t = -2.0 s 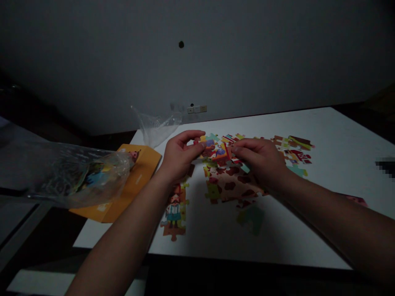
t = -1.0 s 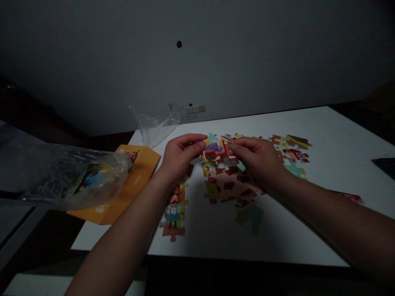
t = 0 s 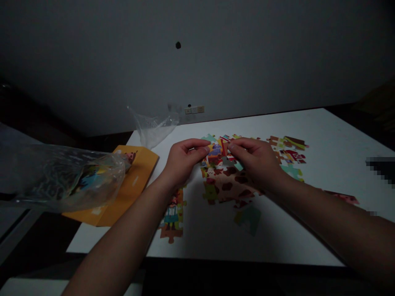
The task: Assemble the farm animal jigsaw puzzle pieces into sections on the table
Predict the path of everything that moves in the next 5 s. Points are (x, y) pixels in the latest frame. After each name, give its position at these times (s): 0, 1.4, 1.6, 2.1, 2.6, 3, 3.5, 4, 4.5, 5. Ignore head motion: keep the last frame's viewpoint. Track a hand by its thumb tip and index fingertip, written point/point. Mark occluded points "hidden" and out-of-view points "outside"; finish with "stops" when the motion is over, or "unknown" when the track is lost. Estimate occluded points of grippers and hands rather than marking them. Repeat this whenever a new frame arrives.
puzzle piece with red barn roof peak: (226, 147) (230, 148) (230, 148) (228, 147) (229, 149) (230, 148) (230, 147) (229, 147) (229, 147) (238, 146)
left hand: (213, 149)/(210, 145) (207, 145)/(202, 142) (208, 145)/(202, 143) (209, 146)/(203, 143) (207, 144)/(202, 141) (208, 142)/(203, 139) (211, 154)/(200, 134) (209, 152)/(203, 140) (214, 151)/(202, 143) (213, 151)/(199, 145)
right hand: (226, 145)/(222, 149) (229, 143)/(226, 150) (229, 143)/(226, 150) (227, 143)/(225, 150) (227, 144)/(224, 151) (228, 143)/(225, 151) (229, 142)/(225, 149) (227, 143)/(225, 150) (228, 143)/(225, 150) (242, 145)/(235, 142)

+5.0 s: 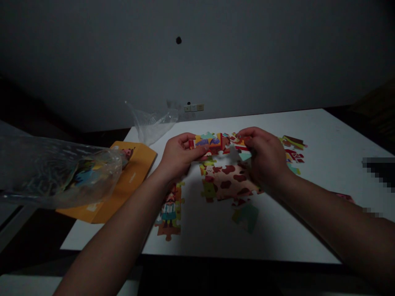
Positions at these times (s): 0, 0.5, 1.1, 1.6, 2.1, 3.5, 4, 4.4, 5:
red and orange puzzle piece with purple shapes: (208, 144) (206, 146) (205, 147) (205, 148) (206, 148) (209, 150) (210, 149) (206, 141) (202, 136)
puzzle piece with red barn roof peak: (238, 144) (228, 144) (226, 144) (226, 142) (230, 137) (231, 139) (230, 139) (227, 138) (215, 155)
left hand: (212, 148)/(199, 142) (215, 149)/(202, 146) (213, 150)/(202, 145) (213, 150)/(201, 145) (213, 151)/(201, 145) (214, 151)/(203, 146) (211, 146)/(206, 146) (208, 141)/(199, 143) (206, 142)/(194, 137)
right hand: (241, 143)/(234, 140) (231, 139)/(230, 133) (229, 145)/(231, 128) (230, 138)/(233, 136) (235, 133)/(233, 127) (234, 134)/(232, 127) (233, 133)/(232, 128) (232, 138)/(242, 137) (213, 159)/(227, 164)

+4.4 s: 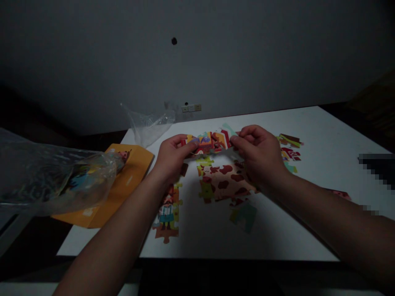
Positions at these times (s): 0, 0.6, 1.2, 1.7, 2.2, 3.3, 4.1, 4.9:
red and orange puzzle piece with purple shapes: (202, 142) (198, 137) (198, 137) (196, 135) (195, 134) (199, 138) (205, 150) (207, 157)
puzzle piece with red barn roof peak: (223, 138) (212, 156) (210, 157) (214, 151) (213, 152) (219, 150) (233, 137) (220, 147)
left hand: (204, 141)/(196, 144) (202, 143)/(190, 138) (203, 144)/(192, 140) (199, 140)/(189, 137) (199, 140)/(189, 136) (202, 143)/(191, 140) (209, 155)/(201, 141) (212, 163)/(206, 153)
right hand: (228, 138)/(238, 137) (210, 160)/(223, 165) (209, 161)/(223, 166) (214, 156)/(227, 162) (212, 158)/(224, 164) (221, 149)/(221, 145) (234, 131)/(232, 133) (222, 141)/(219, 137)

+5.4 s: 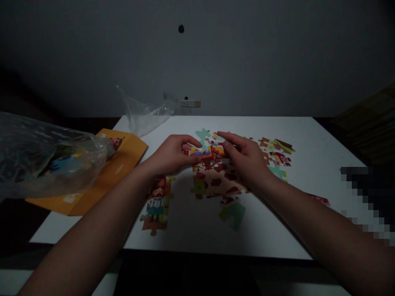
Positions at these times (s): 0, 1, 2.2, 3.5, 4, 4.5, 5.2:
red and orange puzzle piece with purple shapes: (201, 153) (203, 155) (185, 147) (177, 142) (172, 144) stops
puzzle piece with red barn roof peak: (217, 146) (215, 149) (231, 150) (226, 160) (275, 139) (238, 205) (187, 226)
left hand: (205, 161)/(202, 150) (203, 161)/(198, 149) (185, 150)/(181, 142) (175, 144)/(176, 141) (181, 166)/(178, 154) unknown
right hand: (221, 141)/(215, 135) (215, 145)/(216, 138) (231, 140)/(230, 133) (222, 150)/(219, 150) (278, 123)/(271, 136) (237, 200)/(231, 201) (230, 235)/(225, 214)

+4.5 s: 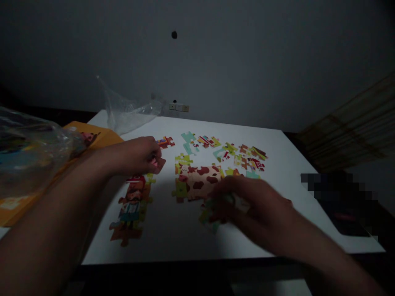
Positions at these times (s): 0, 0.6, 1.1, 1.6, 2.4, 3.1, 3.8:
puzzle piece with red barn roof peak: (217, 207) (164, 233) (164, 233) (175, 207) (190, 167) (190, 154) (185, 150)
mint green sky puzzle piece: (211, 217) (209, 217) (222, 235) (193, 152) (215, 141) (208, 147) (207, 154)
right hand: (217, 203)/(211, 204) (209, 240)/(205, 218) (234, 249)/(219, 254) (206, 159)/(195, 162) (209, 147)/(216, 140) (202, 152)/(211, 143) (200, 158)/(204, 146)

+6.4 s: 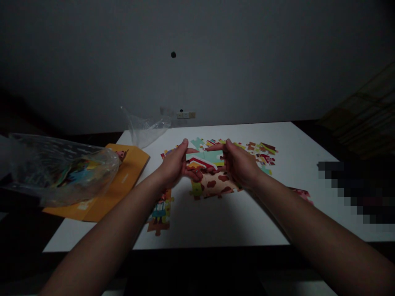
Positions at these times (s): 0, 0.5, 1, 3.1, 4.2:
puzzle piece with red barn roof peak: (196, 162) (195, 162) (214, 190) (215, 217) (215, 217)
mint green sky puzzle piece: (215, 160) (215, 162) (240, 206) (235, 223) (235, 223)
pink and green pig puzzle piece: (301, 195) (301, 195) (301, 195) (213, 148) (200, 170)
pink and brown puzzle piece: hidden hidden (183, 167) hidden (193, 157)
left hand: (190, 138)/(204, 155) (212, 163)/(204, 164) (225, 201)/(224, 200) unknown
right hand: (222, 137)/(206, 151) (242, 127)/(221, 139) (269, 222)/(268, 207) (214, 150)/(218, 153) (205, 165)/(208, 170)

